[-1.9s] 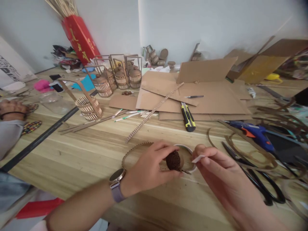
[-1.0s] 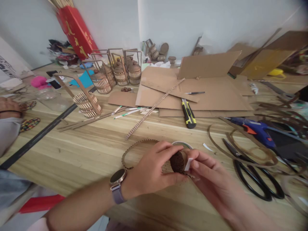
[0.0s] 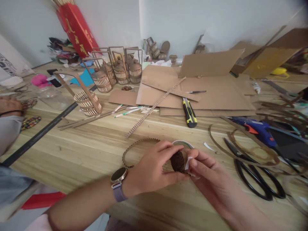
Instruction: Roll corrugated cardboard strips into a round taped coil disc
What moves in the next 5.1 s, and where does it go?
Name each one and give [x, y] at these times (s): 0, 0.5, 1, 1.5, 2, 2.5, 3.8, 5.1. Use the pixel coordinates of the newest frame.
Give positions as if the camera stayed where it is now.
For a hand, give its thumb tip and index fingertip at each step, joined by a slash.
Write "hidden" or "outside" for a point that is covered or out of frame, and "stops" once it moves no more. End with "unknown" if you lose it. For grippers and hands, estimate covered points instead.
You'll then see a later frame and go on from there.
small white tape piece: [188, 163] [188, 162] [186, 162] [186, 160] [184, 163] [182, 157] [180, 155] [187, 157]
left hand: [193, 181]/[188, 149] [194, 180]/[187, 148] [192, 181]/[187, 153] [189, 179]/[185, 154] [189, 184]/[184, 156] [183, 170]/[181, 145] [179, 167]/[180, 150] [178, 170]/[180, 154]
right hand: [189, 158]/[188, 161] [189, 158]/[188, 161] [186, 159]/[187, 161] [184, 161]/[188, 148] [182, 169]/[180, 161] [191, 162]/[189, 161] [185, 164]/[180, 165] [195, 157]/[192, 160]

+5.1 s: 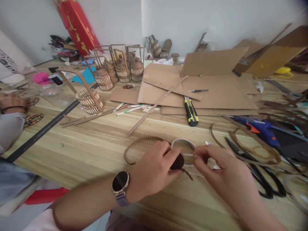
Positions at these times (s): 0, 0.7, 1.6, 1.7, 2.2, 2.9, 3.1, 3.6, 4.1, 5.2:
rolled corrugated cardboard coil: [177, 161] [174, 159] [179, 160] [179, 160] [179, 164] [156, 144] [165, 153] [188, 181] [178, 159] [177, 160]
long corrugated cardboard strip: [137, 140] [137, 140] [137, 140] [137, 140] [137, 140] [137, 140] [157, 140] [248, 143] [250, 170] [239, 188]
white double-sided tape roll: [184, 152] [184, 152] [184, 152] [184, 152] [184, 152] [194, 142] [196, 142] stops
small white tape piece: [189, 155] [218, 171] [218, 171] [218, 171] [218, 171] [218, 171] [218, 171] [218, 171] hidden hidden
left hand: [180, 168]/[182, 152] [181, 171]/[180, 150] [186, 173]/[188, 151] [187, 173]/[189, 152] [193, 181]/[194, 155] [167, 154]/[160, 146] [175, 169]/[170, 150] [207, 216]/[198, 158] [193, 171]/[188, 144] [184, 170]/[187, 150]
right hand: [197, 155]/[194, 158] [225, 135]/[220, 136] [193, 162]/[192, 165] [191, 162]/[191, 166] [183, 166]/[201, 167] [191, 147]/[191, 140] [184, 153]/[183, 144] [202, 138]/[202, 148] [197, 158]/[201, 161] [187, 165]/[197, 169]

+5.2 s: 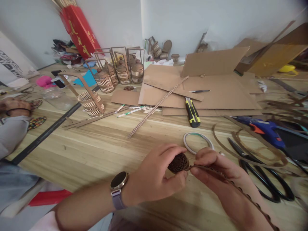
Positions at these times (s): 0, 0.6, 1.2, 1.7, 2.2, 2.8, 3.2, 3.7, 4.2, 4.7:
rolled corrugated cardboard coil: [179, 163] [182, 165] [183, 159] [179, 159] [181, 173] [181, 168] [179, 161] [179, 174] [179, 165] [179, 178]
long corrugated cardboard strip: [243, 192] [255, 167] [239, 148] [229, 153] [220, 144] [220, 140] [211, 149] [210, 143] [210, 146] [204, 148]
left hand: [186, 173]/[189, 152] [183, 170]/[195, 153] [191, 182]/[191, 147] [188, 174]/[186, 147] [185, 188]/[192, 168] [186, 188]/[195, 152] [191, 182]/[186, 146] [187, 195]/[190, 167] [190, 185]/[190, 153] [187, 195]/[193, 175]
right hand: [189, 168]/[199, 171] [185, 164]/[187, 177] [187, 161]/[191, 175] [183, 162]/[190, 177] [186, 170]/[192, 183] [187, 164]/[192, 177] [185, 162]/[189, 174] [187, 171]/[194, 186] [185, 164]/[188, 178] [186, 175]/[193, 188]

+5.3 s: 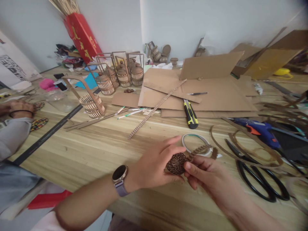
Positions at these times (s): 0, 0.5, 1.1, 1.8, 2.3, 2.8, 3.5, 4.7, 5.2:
rolled corrugated cardboard coil: [177, 164] [176, 174] [175, 163] [178, 159] [176, 162] [177, 168] [177, 161] [168, 151] [176, 166]
long corrugated cardboard strip: [203, 148] [198, 148] [200, 149] [200, 149] [201, 153] [202, 157] [202, 156] [199, 168] [201, 195]
white double-sided tape roll: [196, 145] [196, 145] [196, 145] [196, 145] [196, 145] [196, 145] [196, 145] [196, 145] [189, 144]
left hand: [188, 184]/[188, 151] [178, 186]/[187, 170] [181, 172]/[186, 153] [185, 174]/[183, 141] [178, 169]/[181, 155] [176, 172]/[182, 164] [175, 168]/[181, 150] [176, 160]/[180, 146] [180, 182]/[186, 157]
right hand: [181, 162]/[185, 175] [181, 170]/[189, 185] [180, 161]/[183, 173] [183, 157]/[186, 171] [178, 162]/[186, 178] [180, 169]/[190, 186] [180, 163]/[188, 180] [189, 160]/[183, 158] [193, 155]/[190, 153]

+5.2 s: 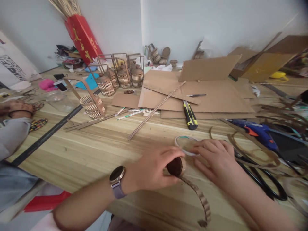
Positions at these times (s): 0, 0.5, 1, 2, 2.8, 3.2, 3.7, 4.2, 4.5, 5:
rolled corrugated cardboard coil: [176, 166] [178, 183] [179, 182] [176, 188] [174, 169] [175, 171] [176, 174] [181, 181] [178, 177] [178, 169]
long corrugated cardboard strip: [201, 195] [196, 213] [199, 214] [187, 217] [202, 197] [201, 196] [200, 200] [204, 210] [202, 206] [207, 200]
white double-sided tape roll: [188, 145] [184, 152] [184, 152] [187, 157] [169, 140] [170, 141] [172, 144] [176, 147] [175, 146] [184, 145]
left hand: [180, 182]/[186, 158] [186, 209]/[191, 176] [191, 214]/[193, 176] outside/[193, 188] [180, 189]/[183, 160] [178, 187]/[183, 162] [177, 187]/[182, 166] [184, 202]/[189, 175] [184, 200]/[189, 171] [186, 190]/[189, 159]
right hand: [193, 155]/[189, 154] [197, 157]/[191, 145] [199, 151]/[196, 141] [203, 155]/[194, 152] [204, 150]/[199, 149] [200, 151]/[194, 148] [193, 154]/[190, 152] [202, 147]/[201, 152] [205, 149]/[202, 134] [199, 150]/[193, 140]

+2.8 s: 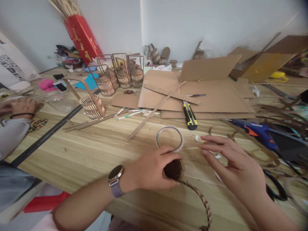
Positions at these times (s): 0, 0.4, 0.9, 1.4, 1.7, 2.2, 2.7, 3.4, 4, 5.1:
rolled corrugated cardboard coil: [174, 169] [175, 172] [177, 175] [181, 182] [178, 178] [178, 169] [178, 165] stops
long corrugated cardboard strip: [203, 198] [201, 197] [200, 200] [204, 211] [202, 207] [208, 201] [212, 194] [213, 199] [213, 197] [215, 196]
white double-sided tape roll: [169, 140] [170, 141] [172, 144] [176, 147] [175, 146] [184, 146] stops
left hand: [180, 189]/[184, 160] [178, 188]/[184, 162] [177, 188]/[182, 166] [184, 203]/[189, 176] [184, 200]/[189, 172] [187, 191]/[189, 159] [188, 183]/[187, 161] [191, 187]/[189, 163] [190, 186]/[188, 163] [191, 184]/[188, 162]
right hand: [204, 150]/[199, 149] [200, 151]/[195, 148] [193, 154]/[190, 153] [202, 147]/[201, 153] [206, 150]/[203, 135] [199, 151]/[193, 140] [199, 161]/[194, 159] [192, 166]/[189, 163] [197, 161]/[190, 157] [187, 160]/[187, 161]

